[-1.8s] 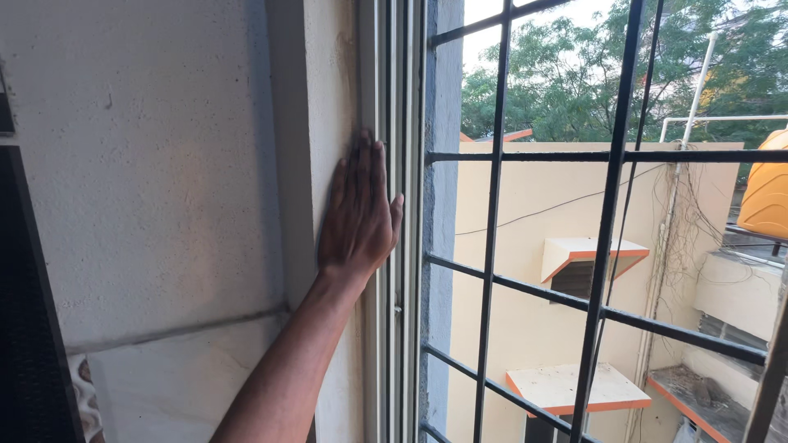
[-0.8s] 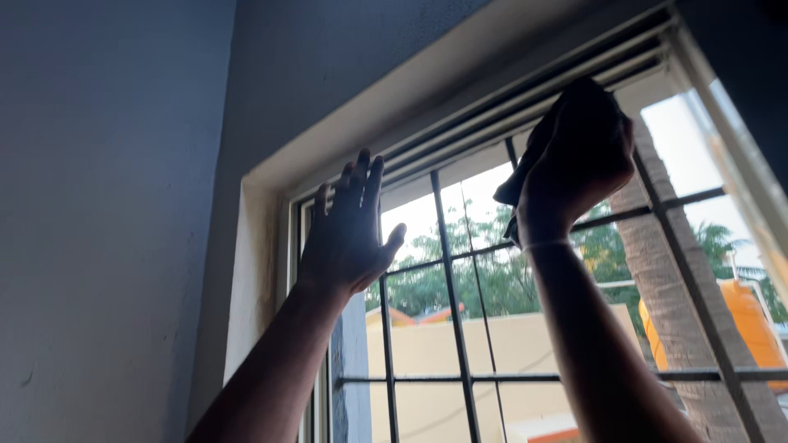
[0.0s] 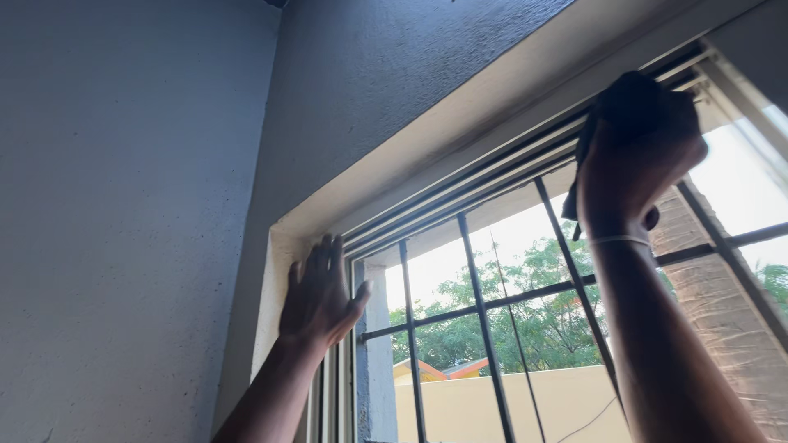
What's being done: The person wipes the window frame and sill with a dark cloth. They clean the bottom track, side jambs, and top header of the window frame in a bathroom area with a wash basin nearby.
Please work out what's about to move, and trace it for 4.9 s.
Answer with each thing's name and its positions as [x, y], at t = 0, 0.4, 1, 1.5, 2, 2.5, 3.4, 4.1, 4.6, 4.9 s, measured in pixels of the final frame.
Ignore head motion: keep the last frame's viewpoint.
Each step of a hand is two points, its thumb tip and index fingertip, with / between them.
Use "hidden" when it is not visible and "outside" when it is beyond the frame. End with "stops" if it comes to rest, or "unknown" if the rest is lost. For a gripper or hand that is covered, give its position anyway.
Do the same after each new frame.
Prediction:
dark cleaning cloth: [616, 117] [653, 85] [597, 103] [471, 164] [311, 247] [360, 240] [561, 126] [288, 255] [380, 242] [490, 217]
left hand: [368, 283]/[331, 236] [322, 350]/[300, 292] [326, 352]/[304, 294] [327, 358]/[306, 299] [325, 356]/[300, 300] [326, 363]/[296, 301] [327, 357]/[300, 297] [322, 359]/[295, 299] [326, 362]/[293, 296] [330, 365]/[300, 299]
right hand: [637, 97]/[615, 112] [664, 64]/[651, 89] [608, 68]/[592, 102] [476, 157]/[474, 165] [307, 247]/[311, 249] [373, 245]/[374, 235] [561, 116]/[565, 126] [290, 260]/[293, 250] [381, 228]/[381, 216] [489, 172]/[493, 180]

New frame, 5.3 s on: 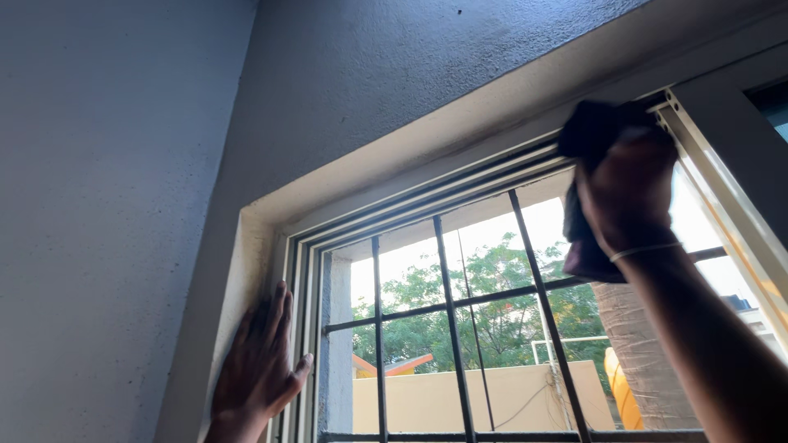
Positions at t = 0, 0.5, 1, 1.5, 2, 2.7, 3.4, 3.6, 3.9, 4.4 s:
dark cleaning cloth: [589, 166] [604, 187] [582, 181] [404, 236] [470, 220] [293, 259] [459, 229] [559, 204] [591, 194] [424, 234]
right hand: [588, 135]/[586, 146] [614, 158]/[621, 165] [632, 117]/[631, 124] [417, 194]/[410, 204] [489, 172]/[481, 182] [291, 249]/[285, 251] [460, 210]/[452, 210] [551, 185]/[563, 178] [607, 157]/[613, 155] [436, 190]/[426, 204]

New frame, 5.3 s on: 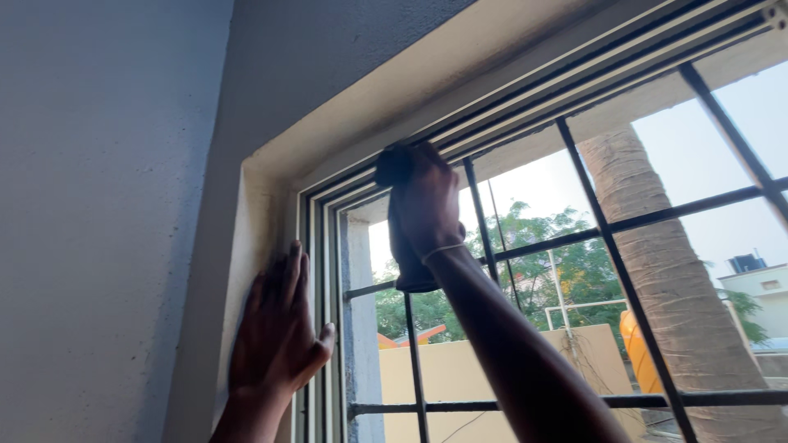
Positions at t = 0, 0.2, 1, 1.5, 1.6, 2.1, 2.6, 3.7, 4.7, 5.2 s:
dark cleaning cloth: [399, 209] [485, 176] [462, 175] [304, 227] [309, 231] [565, 197] [655, 120] [577, 160] [324, 247] [404, 233]
left hand: [328, 326]/[300, 246] [324, 327]/[297, 248] [325, 329]/[296, 252] [322, 325]/[294, 250] [323, 325]/[296, 254] [319, 327]/[297, 253] [320, 328]/[297, 256] [323, 334]/[295, 254] [331, 341]/[294, 253] [314, 341]/[288, 257]
right hand: [403, 166]/[392, 154] [479, 135]/[474, 133] [475, 118]/[463, 140] [308, 204]/[298, 203] [312, 202]/[302, 202] [601, 128]/[582, 131] [704, 47]/[724, 57] [630, 90]/[601, 102] [322, 210]/[316, 208] [400, 192]/[398, 177]

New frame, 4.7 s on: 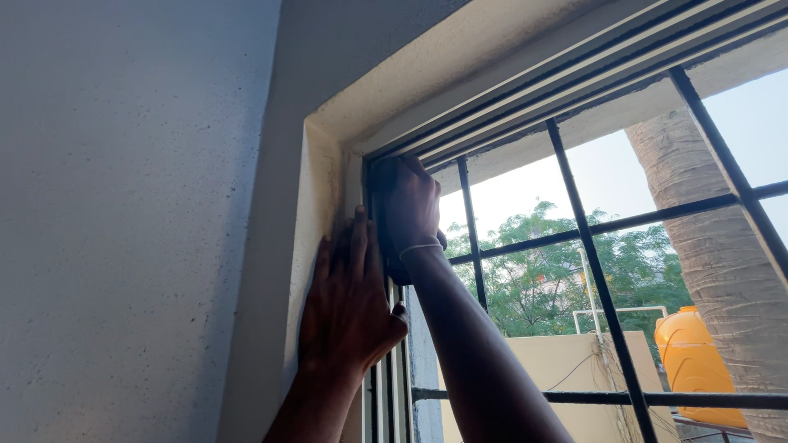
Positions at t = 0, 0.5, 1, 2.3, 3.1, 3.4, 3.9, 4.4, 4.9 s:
dark cleaning cloth: [387, 212] [475, 200] outside [405, 216] [426, 314] [521, 273] outside outside [482, 202]
left hand: [399, 309]/[363, 213] [382, 307]/[358, 216] [382, 302]/[361, 217] [379, 324]/[354, 224] [413, 318]/[368, 226] [406, 321]/[397, 227] [398, 321]/[395, 236] stops
right hand: [387, 172]/[379, 169] [473, 154]/[472, 138] outside [414, 157]/[402, 168] [386, 244]/[382, 250] [537, 200]/[525, 216] outside outside [522, 130]/[513, 152]

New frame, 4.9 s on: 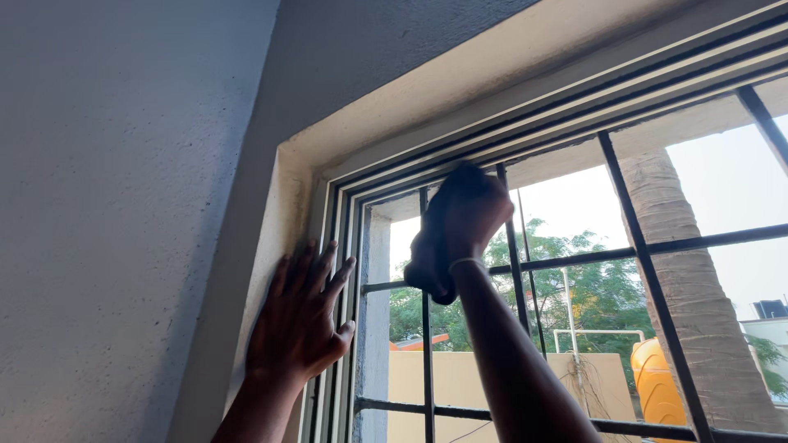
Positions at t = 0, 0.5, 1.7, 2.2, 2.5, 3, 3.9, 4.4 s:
dark cleaning cloth: [438, 228] [493, 205] [381, 276] [373, 276] [362, 278] outside outside hidden
left hand: [351, 325]/[351, 252] [346, 327]/[349, 254] [338, 340]/[344, 276] [333, 341]/[328, 287] [334, 340]/[328, 285] [320, 322]/[321, 289] outside outside
right hand: [473, 168]/[467, 186] [547, 143]/[534, 164] [379, 219]/[383, 238] [391, 218]/[380, 225] [369, 220]/[370, 224] [363, 364]/[362, 369] outside outside

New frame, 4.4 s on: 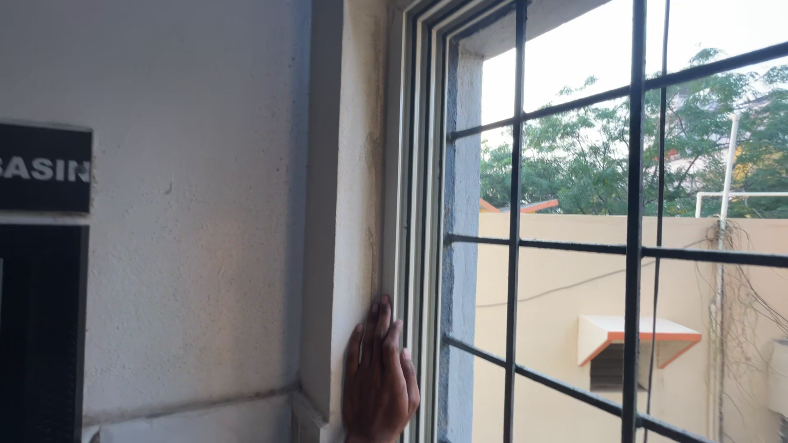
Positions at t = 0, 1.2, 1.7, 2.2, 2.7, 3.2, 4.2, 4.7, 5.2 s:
dark cleaning cloth: hidden outside outside outside outside outside outside outside [680, 228]
left hand: [400, 350]/[395, 320] outside outside outside outside outside outside outside [756, 69]/[751, 81]
right hand: [444, 413]/[443, 395] outside outside outside outside outside outside outside [707, 191]/outside

